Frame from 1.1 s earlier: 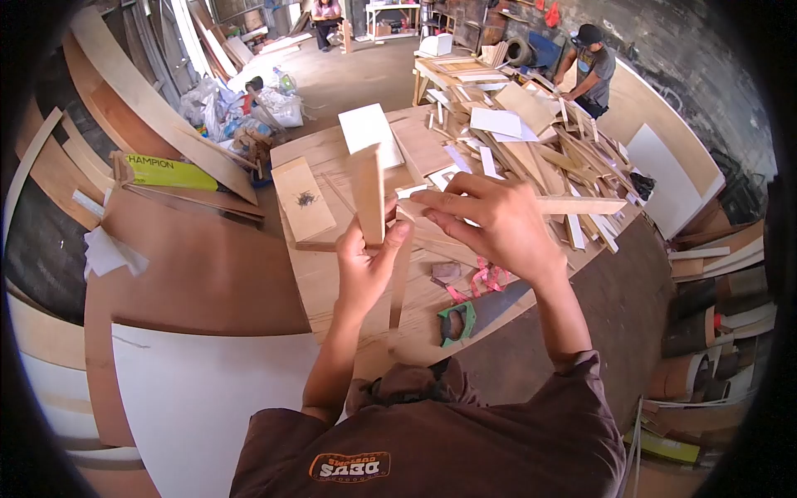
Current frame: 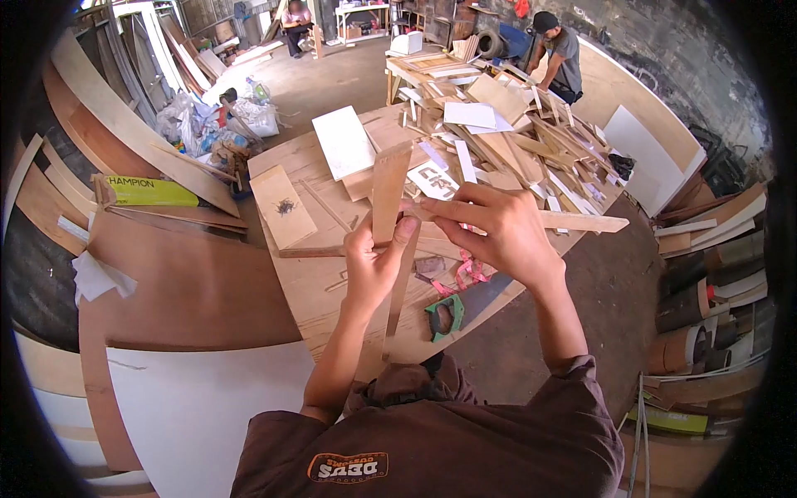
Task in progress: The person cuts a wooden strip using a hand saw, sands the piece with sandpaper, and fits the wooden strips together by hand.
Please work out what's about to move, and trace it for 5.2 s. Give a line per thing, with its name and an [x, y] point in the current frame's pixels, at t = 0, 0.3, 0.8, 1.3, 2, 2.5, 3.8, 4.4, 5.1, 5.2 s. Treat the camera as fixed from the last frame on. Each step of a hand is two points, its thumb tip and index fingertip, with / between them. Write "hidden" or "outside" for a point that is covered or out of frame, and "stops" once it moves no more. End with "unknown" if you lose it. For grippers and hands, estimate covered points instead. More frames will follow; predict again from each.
joined wooden strip assembly: [385, 218] [382, 216] [365, 217] [363, 216] [360, 209] [324, 205] [348, 210] [378, 219] [389, 215] [394, 214]
long wooden strip with angled ends: [517, 217] [515, 214] [513, 213] [501, 210] [497, 209] [421, 198] [438, 209] [506, 220] [513, 217] [513, 214]
left hand: [414, 223]/[408, 205] [409, 220]/[406, 207] [392, 219]/[387, 201] [391, 213]/[386, 196] [385, 207]/[381, 189] [354, 203]/[345, 180] [383, 217]/[377, 194] [401, 220]/[397, 193] [415, 216]/[411, 192] [419, 215]/[415, 191]
right hand: [452, 225]/[432, 206] [451, 222]/[432, 200] [432, 223]/[415, 206] [426, 217]/[405, 198] [413, 209]/[399, 193] [414, 204]/[414, 181] [425, 216]/[420, 187] [487, 221]/[492, 205] [479, 218]/[464, 199] [480, 218]/[466, 195]

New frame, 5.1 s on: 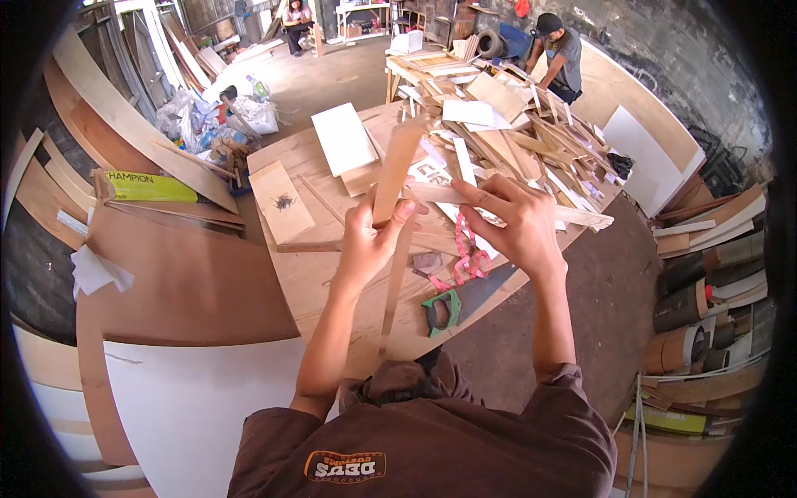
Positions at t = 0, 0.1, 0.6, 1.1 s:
joined wooden strip assembly: [385, 204] [390, 203] [407, 192] [368, 242]
long wooden strip with angled ends: [508, 205] [508, 202] [519, 205] [443, 274]
left hand: [411, 204]/[407, 182] [415, 203]/[411, 180] [431, 191]/[428, 170] [379, 251]/[381, 245]
right hand: [474, 207]/[459, 187] [475, 206]/[461, 184] [467, 199]/[458, 180] [402, 264]/[397, 250]

